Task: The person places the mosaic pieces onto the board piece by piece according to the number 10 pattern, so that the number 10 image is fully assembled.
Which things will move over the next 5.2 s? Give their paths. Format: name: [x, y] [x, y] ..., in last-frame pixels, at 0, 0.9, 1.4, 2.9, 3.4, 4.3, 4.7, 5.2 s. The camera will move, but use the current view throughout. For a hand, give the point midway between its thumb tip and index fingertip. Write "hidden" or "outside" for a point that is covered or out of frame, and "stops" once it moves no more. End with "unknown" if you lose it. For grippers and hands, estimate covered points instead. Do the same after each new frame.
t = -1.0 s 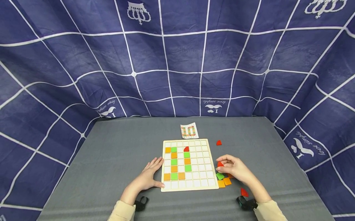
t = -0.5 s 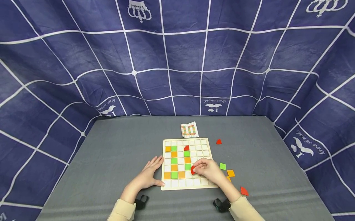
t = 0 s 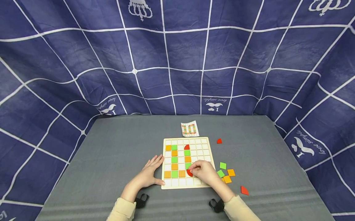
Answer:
orange square tile: [231, 173] [231, 173] [231, 173] [232, 172] [207, 164] [197, 172] stops
right hand: [188, 174] [185, 176] [193, 170] [230, 176] [205, 168] [194, 177] [193, 177] [205, 165]

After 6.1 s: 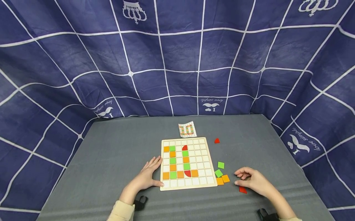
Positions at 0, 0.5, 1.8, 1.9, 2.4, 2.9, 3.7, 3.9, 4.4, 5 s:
red quarter-circle tile: [243, 190] [242, 188] [199, 162] [199, 162] [199, 161] [199, 160] [204, 167] [204, 171] [204, 171] [201, 172]
right hand: [233, 181] [238, 194] [208, 170] [205, 167] [194, 164] [193, 164] [199, 171] [199, 172] [202, 173] [200, 175]

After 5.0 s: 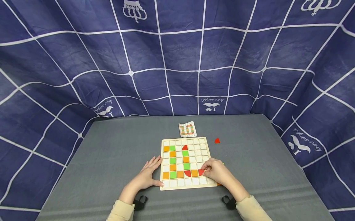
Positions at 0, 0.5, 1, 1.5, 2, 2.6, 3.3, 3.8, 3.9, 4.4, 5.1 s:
green square tile: hidden hidden [221, 166] [221, 165] [222, 166] [207, 160] [201, 164] stops
right hand: [200, 175] [201, 171] [217, 160] [220, 168] [221, 171] [205, 164] [198, 169] [198, 168] [198, 167] [208, 153] [217, 163]

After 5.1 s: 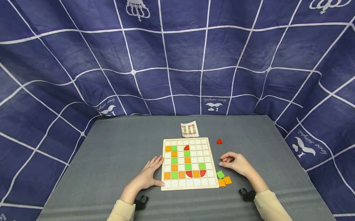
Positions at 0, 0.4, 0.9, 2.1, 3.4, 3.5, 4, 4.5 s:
orange square tile: [227, 180] [227, 179] [229, 181] [201, 158] stops
right hand: [219, 164] [224, 182] [227, 186] [199, 161] [213, 166] [216, 170] [218, 177] [218, 178]

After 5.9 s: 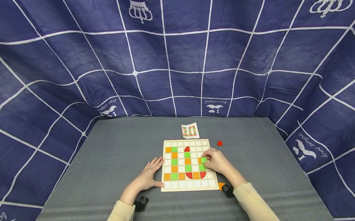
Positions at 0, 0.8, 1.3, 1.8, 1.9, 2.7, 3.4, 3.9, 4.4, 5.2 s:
red quarter-circle tile: [220, 144] [220, 144] [220, 144] [220, 144] [220, 144] [220, 145] [225, 147] [216, 147] [201, 147] [199, 148]
right hand: [201, 163] [198, 157] [199, 155] [211, 144] [215, 142] [218, 147] [220, 151] [215, 146] [198, 146] [198, 147]

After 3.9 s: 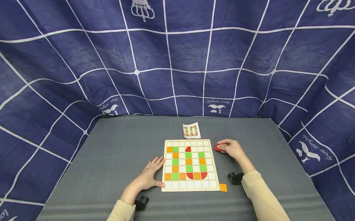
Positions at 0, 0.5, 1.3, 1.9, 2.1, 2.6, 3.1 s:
red quarter-circle tile: [218, 148] [203, 147] [200, 149] stops
orange square tile: [223, 187] [223, 187] [223, 187] [223, 187] [223, 187] [224, 190] [220, 166]
right hand: [216, 147] [200, 146] [199, 148] [216, 165] [218, 181] [220, 196] [218, 173]

